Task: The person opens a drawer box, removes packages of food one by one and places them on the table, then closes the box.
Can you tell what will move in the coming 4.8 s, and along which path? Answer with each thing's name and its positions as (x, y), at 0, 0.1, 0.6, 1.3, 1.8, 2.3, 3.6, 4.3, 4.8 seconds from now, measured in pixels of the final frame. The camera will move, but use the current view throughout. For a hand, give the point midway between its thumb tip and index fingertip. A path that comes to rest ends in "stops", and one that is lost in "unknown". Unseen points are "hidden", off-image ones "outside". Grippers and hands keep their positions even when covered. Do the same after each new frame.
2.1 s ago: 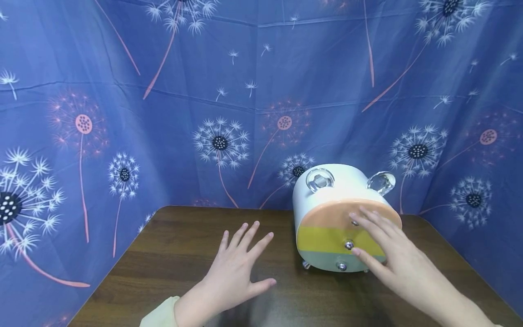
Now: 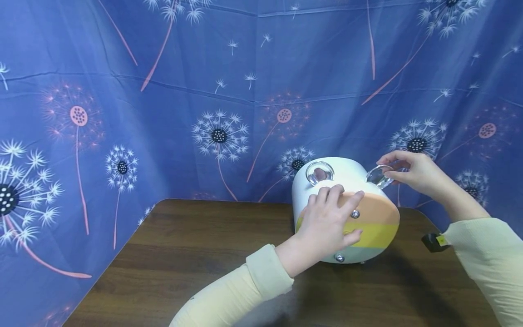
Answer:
peach drawer with silver knob: (364, 209) (364, 209) (364, 209) (351, 207) (351, 206) (352, 208) (353, 216) (356, 222) (360, 228)
left hand: (369, 213) (370, 213) (369, 212) (373, 218) (372, 217) (372, 223) (378, 235) (383, 243) (388, 251)

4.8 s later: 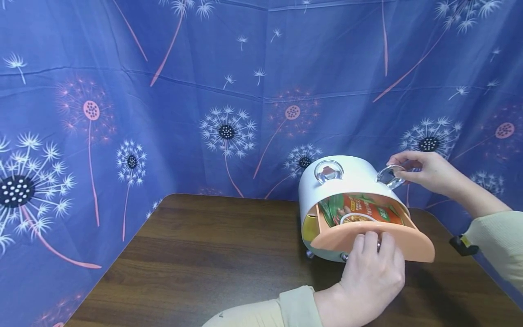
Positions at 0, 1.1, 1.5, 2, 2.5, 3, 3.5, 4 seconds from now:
red and green food packet: (361, 210) (361, 210) (361, 210) (361, 210) (361, 210) (361, 210) (361, 210) (380, 215)
left hand: (398, 253) (403, 265) (396, 261) (402, 254) (374, 212) (352, 221) (354, 233) (378, 240)

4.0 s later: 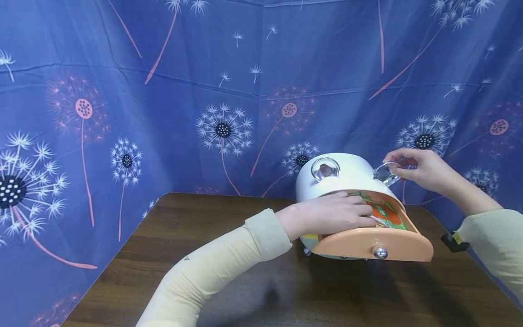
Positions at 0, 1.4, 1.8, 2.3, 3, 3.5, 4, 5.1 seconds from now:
red and green food packet: (378, 213) (400, 205) (420, 205) (425, 196) (398, 178) (355, 168) (316, 167) (261, 175)
left hand: (375, 237) (386, 203) (396, 202) (396, 194) (365, 181) (329, 170) (298, 169) (248, 181)

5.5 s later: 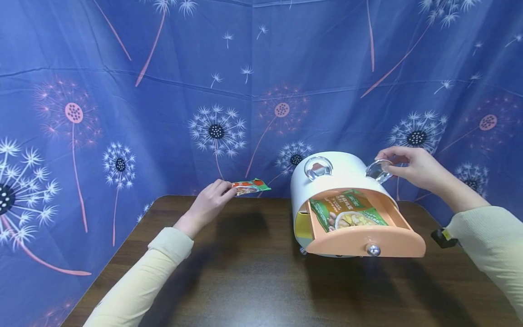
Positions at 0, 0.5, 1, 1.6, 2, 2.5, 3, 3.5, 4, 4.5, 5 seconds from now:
red and green food packet: (248, 187) (242, 200) (240, 210) (240, 214) (237, 215) (236, 217) (238, 219) stops
left hand: (236, 192) (232, 203) (233, 213) (234, 218) (233, 221) (232, 228) (232, 231) (235, 220) (240, 209) (250, 199) (261, 188)

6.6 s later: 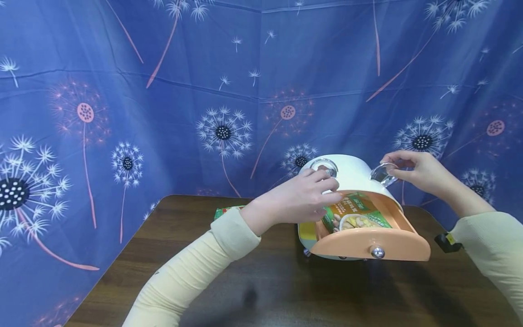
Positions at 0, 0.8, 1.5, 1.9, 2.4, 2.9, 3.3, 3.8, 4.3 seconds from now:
orange, yellow and green food packet: (354, 213) (354, 213) (354, 213) (354, 213) (365, 211) (365, 212) (364, 212) (364, 209) (364, 205)
left hand: (337, 206) (352, 220) (353, 232) (357, 237) (357, 238) (363, 241) (368, 239) (366, 227) (370, 215)

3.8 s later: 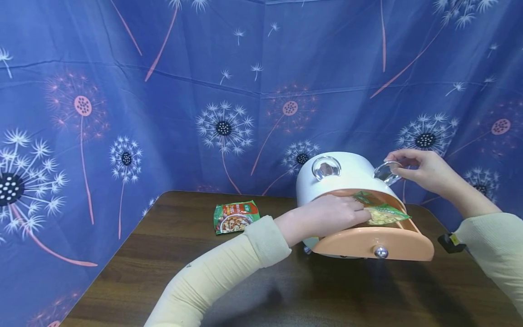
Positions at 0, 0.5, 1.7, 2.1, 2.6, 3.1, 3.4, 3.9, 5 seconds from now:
orange, yellow and green food packet: (376, 211) (379, 207) (378, 197) (378, 193) (376, 188) (367, 181) (356, 163) (335, 158) (281, 176)
left hand: (369, 227) (374, 214) (371, 197) (369, 190) (366, 182) (354, 173) (342, 160) (319, 153) (269, 175)

